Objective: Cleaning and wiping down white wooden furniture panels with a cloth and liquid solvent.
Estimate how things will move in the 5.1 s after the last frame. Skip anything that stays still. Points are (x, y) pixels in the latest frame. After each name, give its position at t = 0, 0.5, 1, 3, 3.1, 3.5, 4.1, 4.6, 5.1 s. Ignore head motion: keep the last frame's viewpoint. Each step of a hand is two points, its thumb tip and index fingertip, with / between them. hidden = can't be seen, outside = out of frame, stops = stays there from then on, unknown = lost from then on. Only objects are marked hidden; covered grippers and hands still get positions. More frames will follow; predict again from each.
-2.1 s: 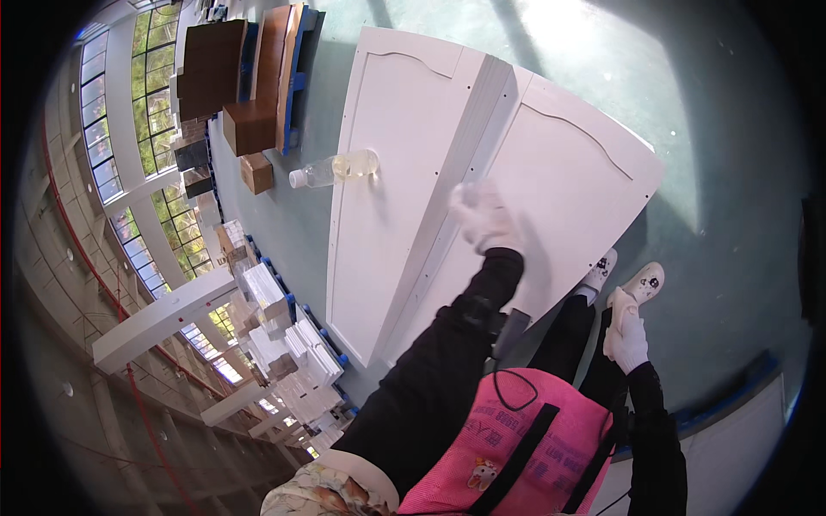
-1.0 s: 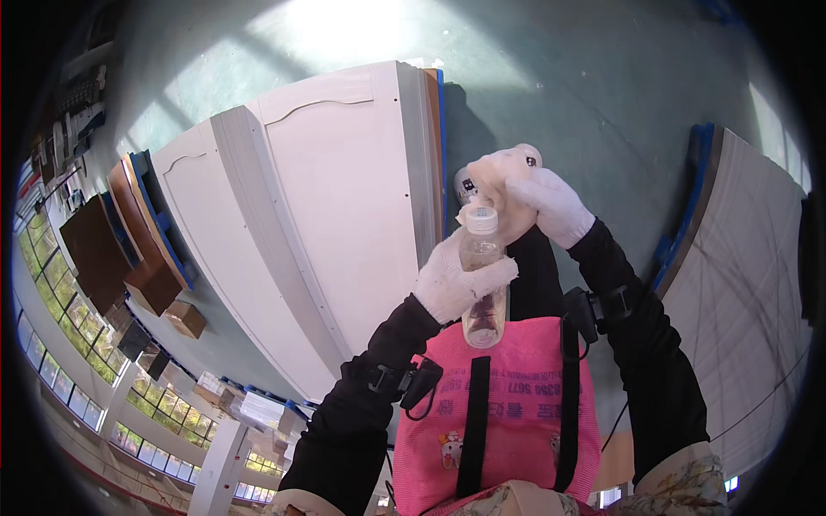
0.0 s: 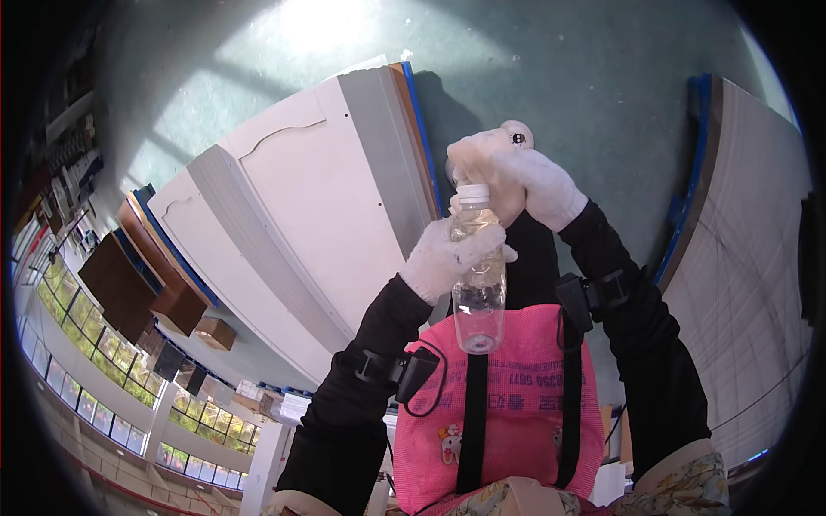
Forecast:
clear plastic solvent bottle with white cap: (478, 271) (478, 269) (482, 269) (240, 195) stops
cream wiping cloth: (485, 168) (487, 163) (488, 160) (378, 154) (378, 150) (365, 85) (361, 93) (386, 82) (392, 81)
left hand: (500, 231)/(499, 234) (500, 229)/(500, 235) (504, 228)/(503, 234) (282, 75)/(277, 77) (286, 74)/(285, 76) (299, 75)/(305, 77) stops
right hand: (495, 171)/(471, 164) (499, 156)/(471, 149) (500, 145)/(474, 149) (375, 183)/(374, 163) (376, 181)/(375, 161) (359, 110)/(360, 96) (364, 111)/(364, 99) (379, 103)/(378, 94) (388, 101)/(387, 89)

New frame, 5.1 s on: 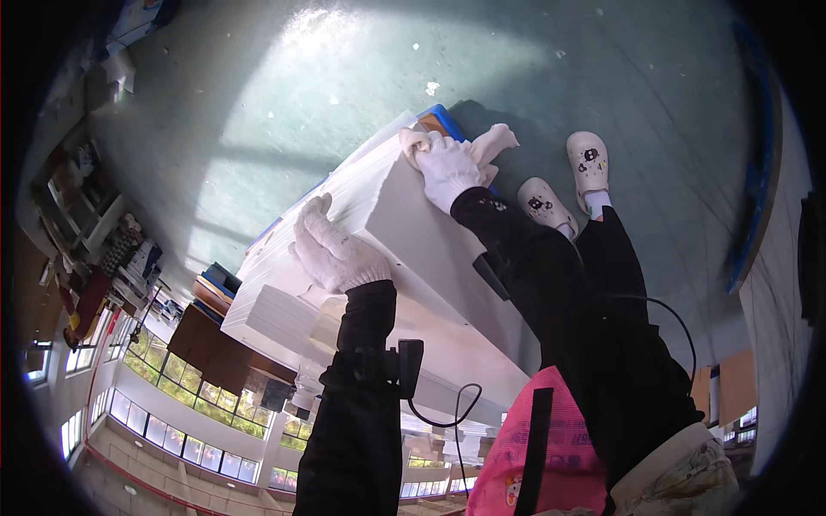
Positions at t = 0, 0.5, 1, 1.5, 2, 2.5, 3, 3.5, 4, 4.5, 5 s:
cream wiping cloth: (423, 144) (432, 158) (428, 198) (449, 225) (457, 277) (443, 245) (454, 251) (448, 251) (431, 220) (420, 224) (449, 261)
right hand: (428, 172)/(421, 155) (441, 184)/(434, 172) (442, 221)/(434, 209) (449, 246)/(441, 232) (455, 286)/(445, 273) (456, 268)/(444, 255) (460, 269)/(451, 259) (467, 268)/(458, 259) (455, 249)/(437, 235) (440, 257)/(424, 244) (448, 280)/(438, 267)

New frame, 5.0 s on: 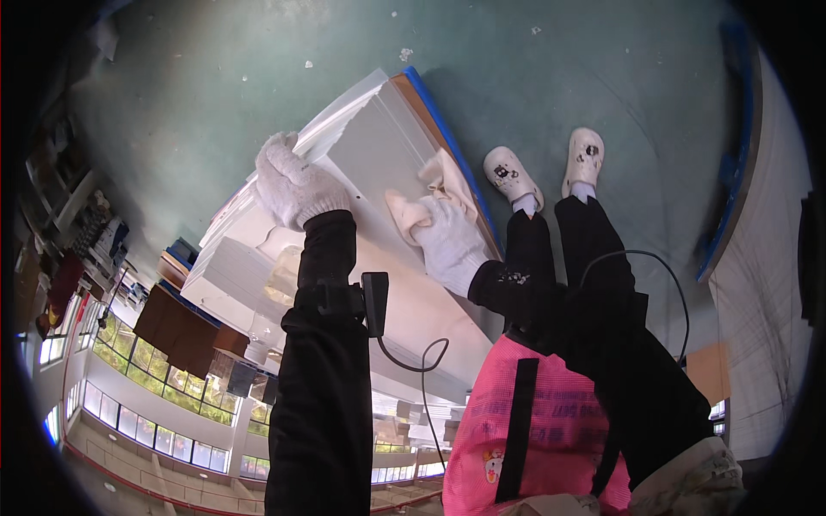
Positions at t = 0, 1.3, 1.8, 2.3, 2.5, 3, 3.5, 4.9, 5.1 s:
cream wiping cloth: (419, 210) (413, 190) (406, 191) (405, 196) (396, 179) (418, 208) (394, 175) (355, 162) (345, 150)
left hand: (272, 149)/(285, 139) (263, 134)/(262, 133) stops
right hand: (418, 231)/(408, 216) (414, 211)/(403, 200) (424, 214)/(409, 207) (421, 203)/(414, 197) (421, 195)/(412, 190) (425, 203)/(422, 197) (419, 191)/(409, 187) (377, 170)/(370, 157) (371, 159)/(355, 142)

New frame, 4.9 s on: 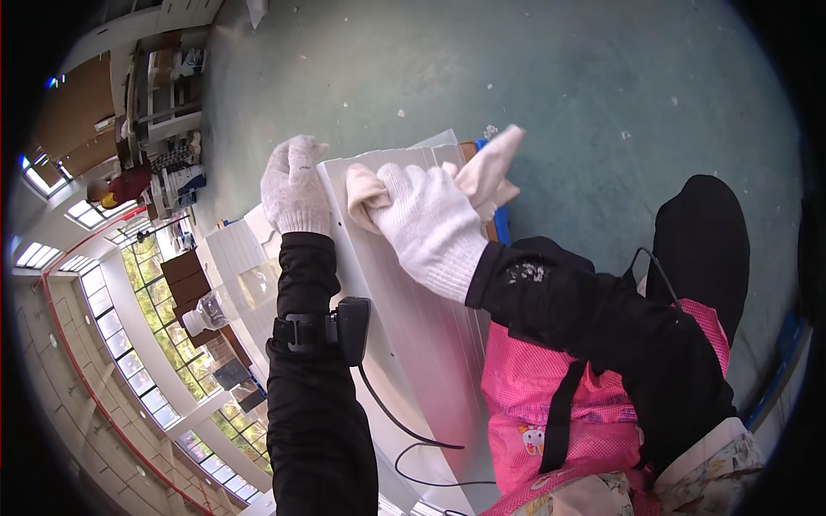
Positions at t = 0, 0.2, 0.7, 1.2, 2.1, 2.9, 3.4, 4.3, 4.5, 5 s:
cream wiping cloth: (370, 193) (369, 180) (394, 293) (349, 222) (444, 163) (452, 145) (451, 178) (449, 138) (459, 199) (462, 156)
right hand: (391, 213)/(386, 194) (391, 200)/(382, 177) (395, 304)/(392, 285) (364, 252)/(361, 226) (447, 184)/(449, 171) (459, 173)/(456, 157) (461, 193)/(456, 180) (459, 162)/(455, 151) (464, 211)/(461, 199) (462, 182)/(465, 166)

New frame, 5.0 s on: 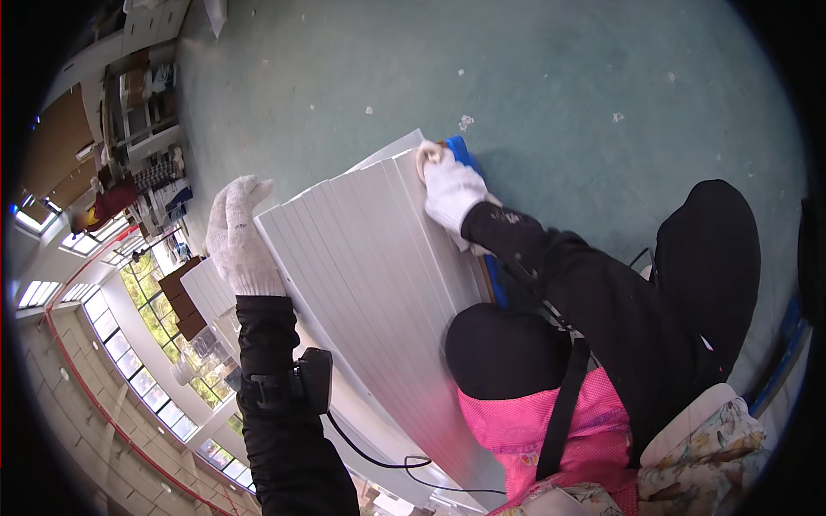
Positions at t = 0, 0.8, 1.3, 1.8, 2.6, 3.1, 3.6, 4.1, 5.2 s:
cream wiping cloth: (431, 159) (426, 158) (431, 193) (442, 235) (473, 273) (469, 270) (461, 265) (460, 248) (389, 301)
right hand: (434, 187)/(436, 169) (435, 186)/(439, 173) (441, 220)/(435, 205) (453, 249)/(447, 240) (471, 295)/(469, 280) (474, 292)/(471, 272) (468, 290)/(460, 272) (465, 275)/(456, 249) (400, 321)/(400, 292)

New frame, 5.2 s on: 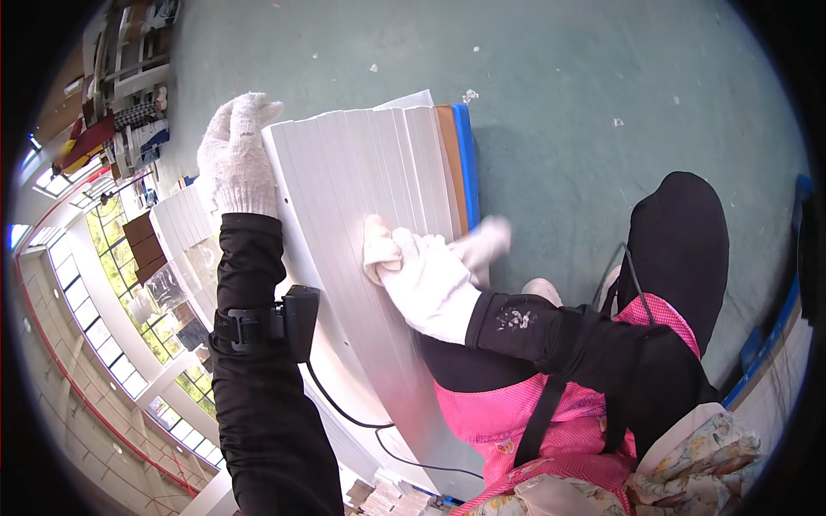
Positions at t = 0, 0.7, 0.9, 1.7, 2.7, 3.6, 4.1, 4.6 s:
cream wiping cloth: (382, 249) (382, 230) (385, 243) (386, 240) (381, 229) (380, 220) (368, 228) (360, 198)
left hand: (244, 99)/(257, 99) (256, 88)/(268, 90) stops
right hand: (391, 272)/(395, 241) (393, 253)/(392, 242) (399, 267)/(397, 250) (399, 271)/(397, 246) (396, 260)/(396, 241) (398, 250)/(393, 223) (395, 261)/(381, 235) (386, 229)/(376, 209)

